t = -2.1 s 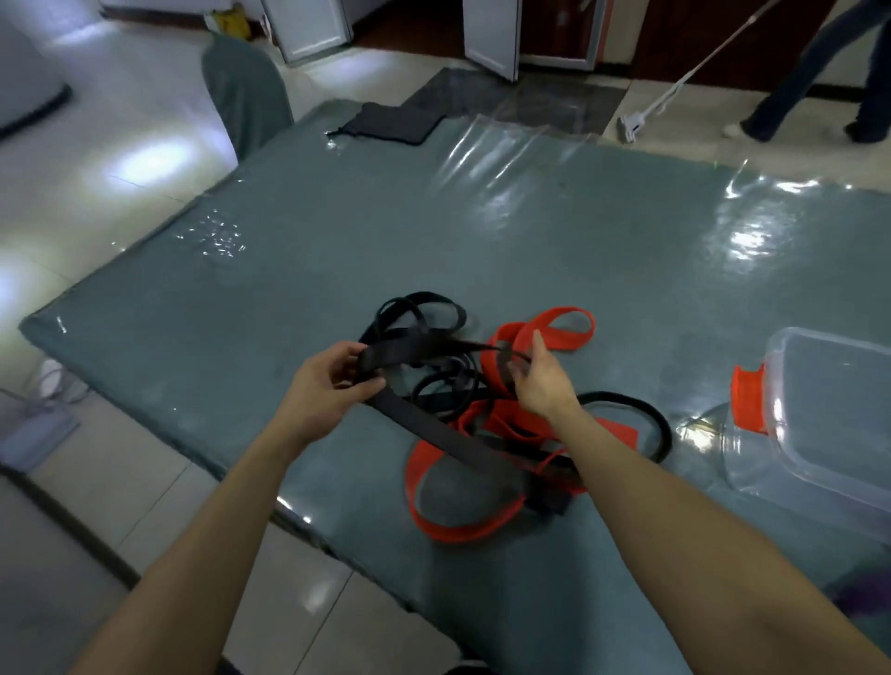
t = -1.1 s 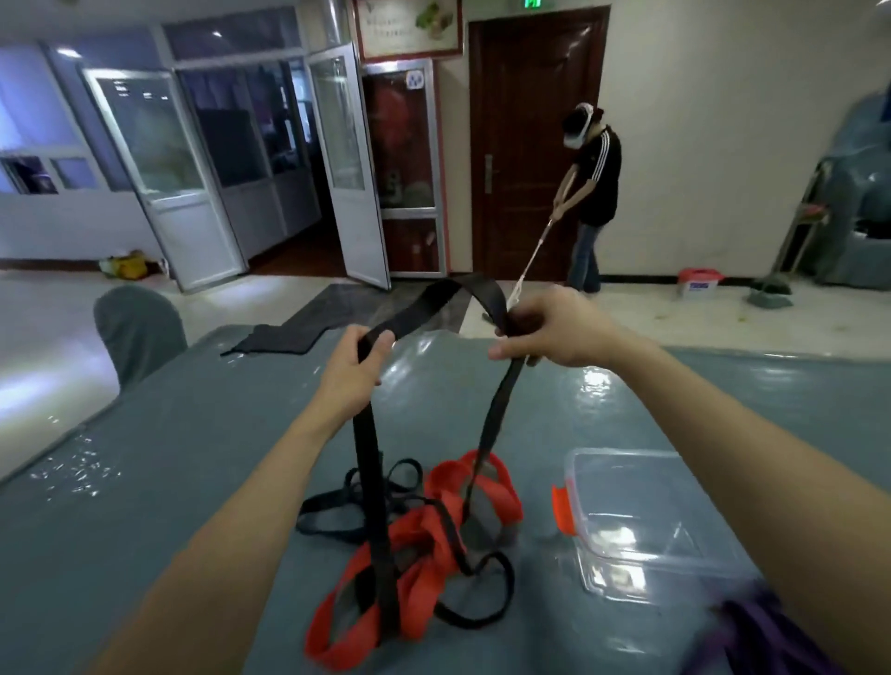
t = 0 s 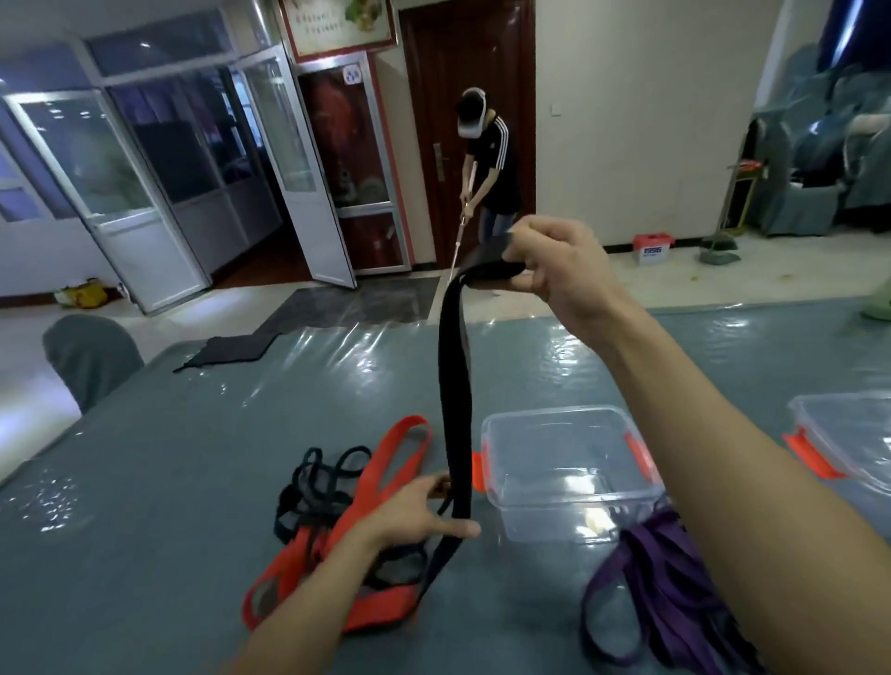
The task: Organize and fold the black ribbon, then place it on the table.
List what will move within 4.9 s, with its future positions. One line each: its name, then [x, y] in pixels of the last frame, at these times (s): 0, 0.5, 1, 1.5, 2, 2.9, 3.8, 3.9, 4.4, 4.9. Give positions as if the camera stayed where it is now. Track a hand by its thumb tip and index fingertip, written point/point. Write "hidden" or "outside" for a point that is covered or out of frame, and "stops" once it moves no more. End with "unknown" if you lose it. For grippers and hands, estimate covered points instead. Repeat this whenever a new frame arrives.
wide black ribbon: [457, 404] [490, 452] [460, 416] [553, 494] [513, 606] [537, 611] [463, 552] [468, 506] [311, 363] [287, 395]
red ribbon: [348, 536] [348, 536] [348, 536] [348, 536] [348, 536] [396, 564] [374, 528] stops
left hand: [472, 538]/[464, 493] [405, 454]/[420, 403] [462, 543]/[452, 454] [432, 427]/[413, 426] [445, 534]/[453, 461] [393, 561]/[392, 561] [420, 484]/[405, 403] [423, 427]/[420, 398] [209, 401]/[209, 400] [302, 497]/[316, 437]
right hand: [501, 250]/[510, 262] [509, 433]/[509, 367] [455, 373]/[464, 362] [579, 522]/[577, 509] [491, 520]/[489, 513] [514, 487]/[546, 508] [439, 416]/[446, 421] [422, 395]/[417, 374] [382, 418]/[395, 410] [293, 326]/[293, 301]

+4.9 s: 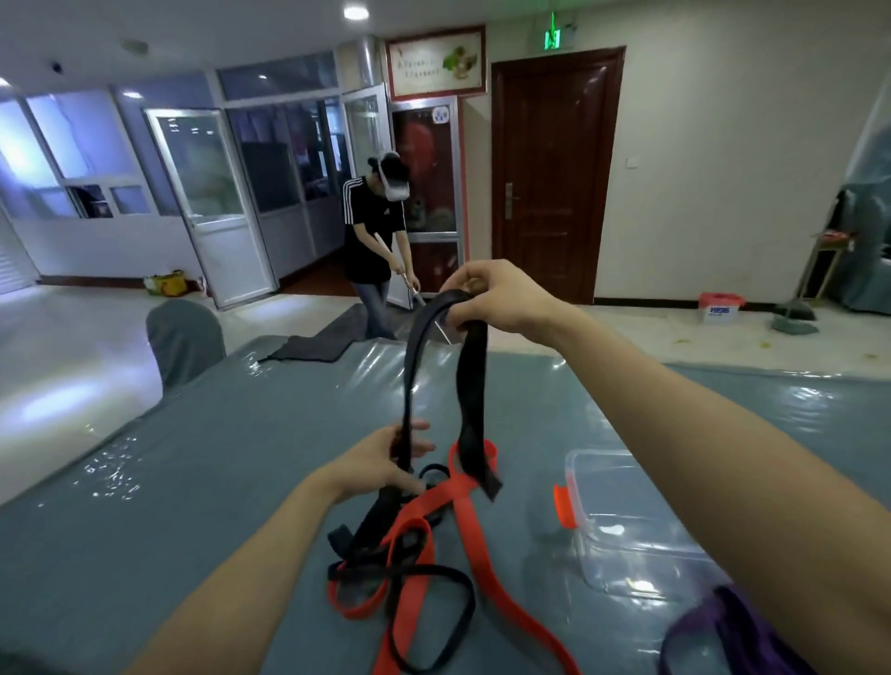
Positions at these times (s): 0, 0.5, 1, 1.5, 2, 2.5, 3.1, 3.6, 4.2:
wide black ribbon: [425, 390] [468, 420] [471, 343] [488, 404] [496, 375] [664, 456] outside outside outside
left hand: [418, 488]/[432, 436] [449, 336]/[448, 319] [468, 320]/[456, 327] [478, 282]/[483, 291] [548, 227]/[540, 253] [501, 471]/[512, 441] outside outside outside
right hand: [452, 327]/[452, 306] [503, 296]/[500, 300] [518, 305]/[517, 277] [518, 359]/[512, 334] [452, 417]/[476, 411] [661, 469]/[672, 456] outside outside outside

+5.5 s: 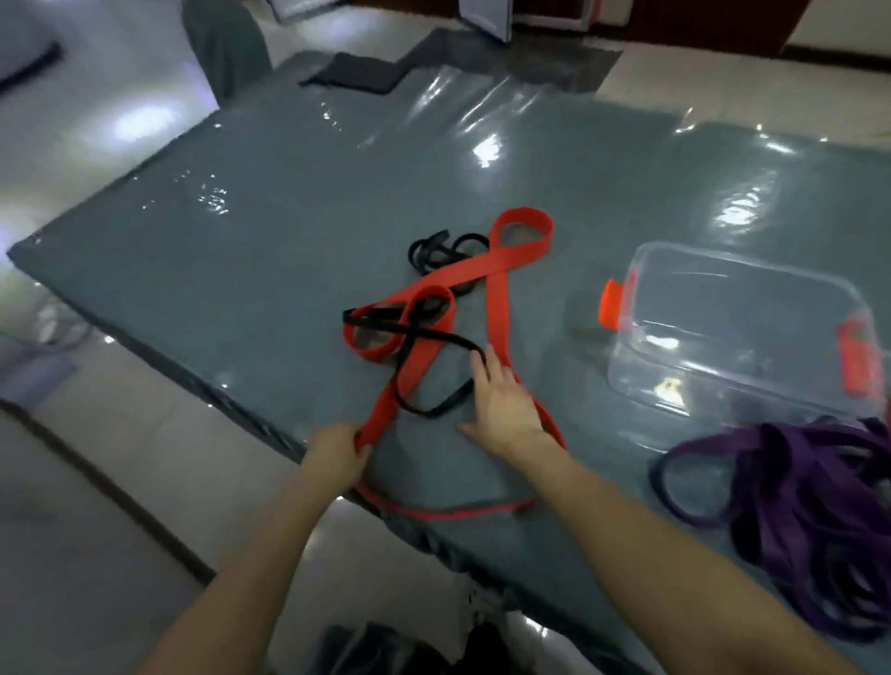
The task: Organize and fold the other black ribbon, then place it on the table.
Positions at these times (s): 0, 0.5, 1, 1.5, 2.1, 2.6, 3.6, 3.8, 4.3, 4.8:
narrow black ribbon: [422, 323] [434, 278] [554, 164] [553, 264] [515, 295] [515, 153] [399, 236] [468, 198] outside [395, 145]
red ribbon: [452, 355] [477, 380] [477, 380] [483, 376] [503, 355] stops
left hand: [368, 447]/[364, 439] [409, 374]/[375, 400] [533, 272]/[445, 204] [455, 399]/[439, 385] [487, 326]/[491, 311] [509, 172]/[500, 145] [414, 206]/[420, 134] [431, 275]/[433, 265] outside outside
right hand: [461, 428]/[483, 352] [493, 289]/[510, 293] [632, 140]/[644, 128] [629, 262]/[640, 249] [609, 316]/[608, 300] [643, 99]/[651, 73] [433, 213]/[445, 211] [465, 130]/[475, 125] [524, 160]/[570, 132] [460, 15]/[484, 3]

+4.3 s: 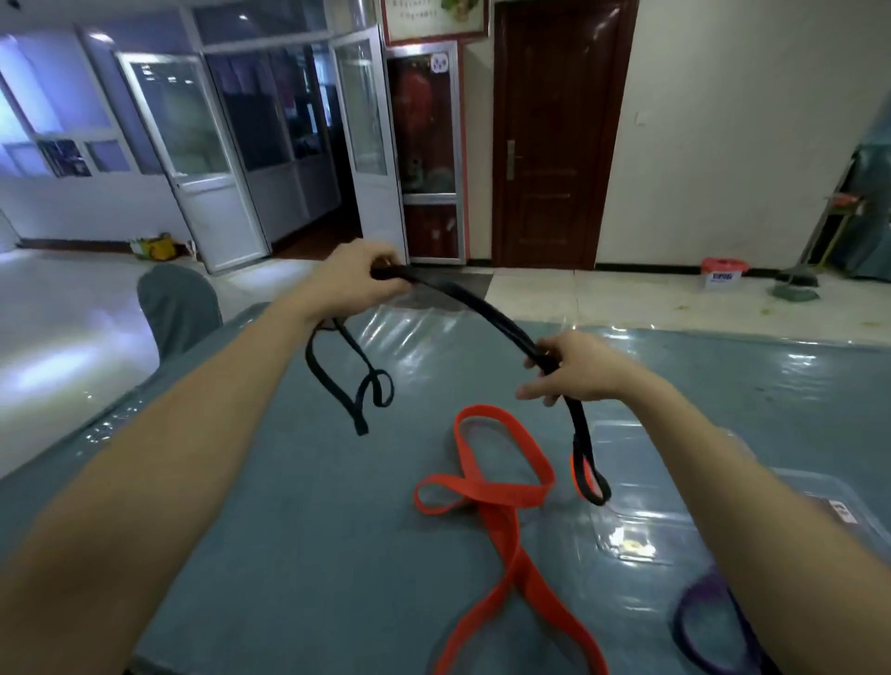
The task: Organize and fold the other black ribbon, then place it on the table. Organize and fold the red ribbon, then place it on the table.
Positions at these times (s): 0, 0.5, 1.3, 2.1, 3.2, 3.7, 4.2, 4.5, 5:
narrow black ribbon: [459, 306] [426, 401] [662, 363] outside outside outside outside outside outside
left hand: [414, 287]/[404, 282] [423, 306]/[406, 297] [694, 155]/[697, 175] [835, 491]/[793, 432] outside outside outside outside [525, 673]/[480, 626]
right hand: [512, 395]/[531, 371] [462, 325]/[471, 317] [573, 373]/[573, 349] outside outside outside outside outside [656, 649]/[653, 640]

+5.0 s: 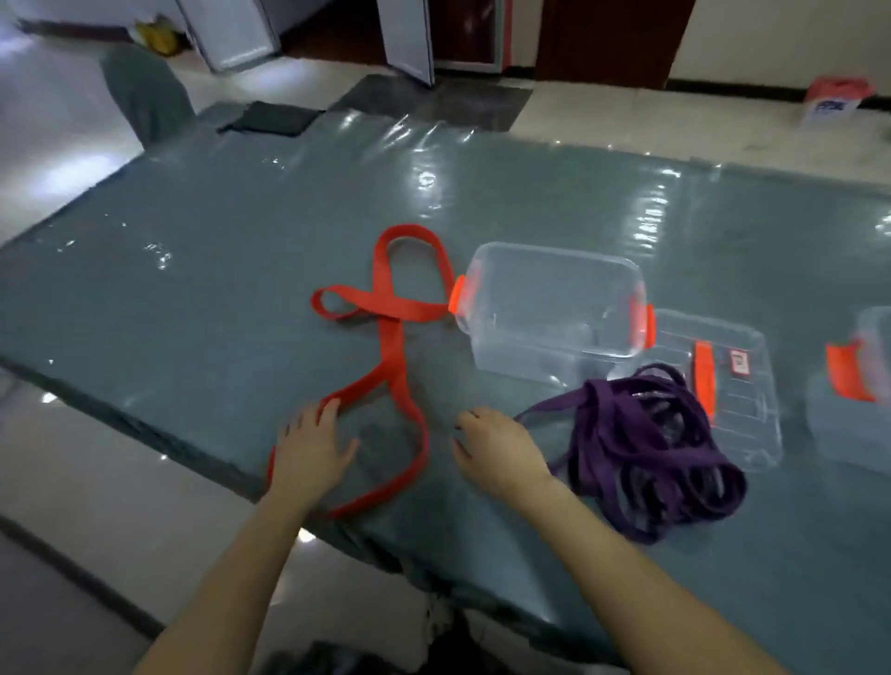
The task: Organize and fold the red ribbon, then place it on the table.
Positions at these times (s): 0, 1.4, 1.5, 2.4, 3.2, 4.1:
red ribbon: [387, 362] [404, 251] [385, 222] [525, 308] [775, 301] outside
left hand: [356, 439]/[331, 404] [368, 250]/[389, 244] [329, 182]/[340, 177] [604, 59]/outside outside outside
right hand: [456, 437]/[464, 432] [400, 137]/[383, 152] [390, 65]/[394, 107] [560, 204]/[565, 183] [659, 332]/[681, 263] outside

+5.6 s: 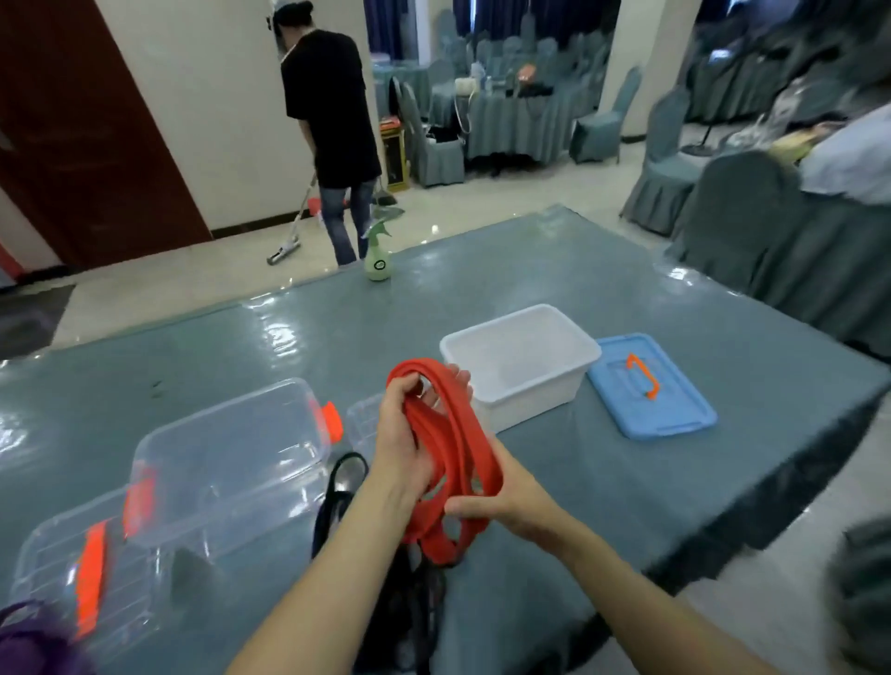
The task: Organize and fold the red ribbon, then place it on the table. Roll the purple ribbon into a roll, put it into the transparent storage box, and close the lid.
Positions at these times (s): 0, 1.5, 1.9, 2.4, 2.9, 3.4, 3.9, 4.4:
red ribbon: [445, 459] [618, 447] [618, 447] [618, 447] [618, 447] hidden hidden hidden
purple ribbon: [31, 643] [31, 643] [31, 643] [31, 643] [31, 643] [31, 643] outside outside
blue lid with orange handle: [647, 385] [642, 382] [605, 363] [618, 358] [618, 358] hidden hidden hidden
left hand: [429, 378]/[460, 373] [571, 380]/[559, 365] [558, 380]/[556, 375] [564, 389]/[556, 371] [316, 629]/[308, 615] outside outside outside
right hand: [440, 511]/[454, 436] [649, 392]/[655, 386] [614, 360]/[614, 367] [619, 384]/[618, 376] [400, 555]/[396, 544] outside/[165, 660] outside outside

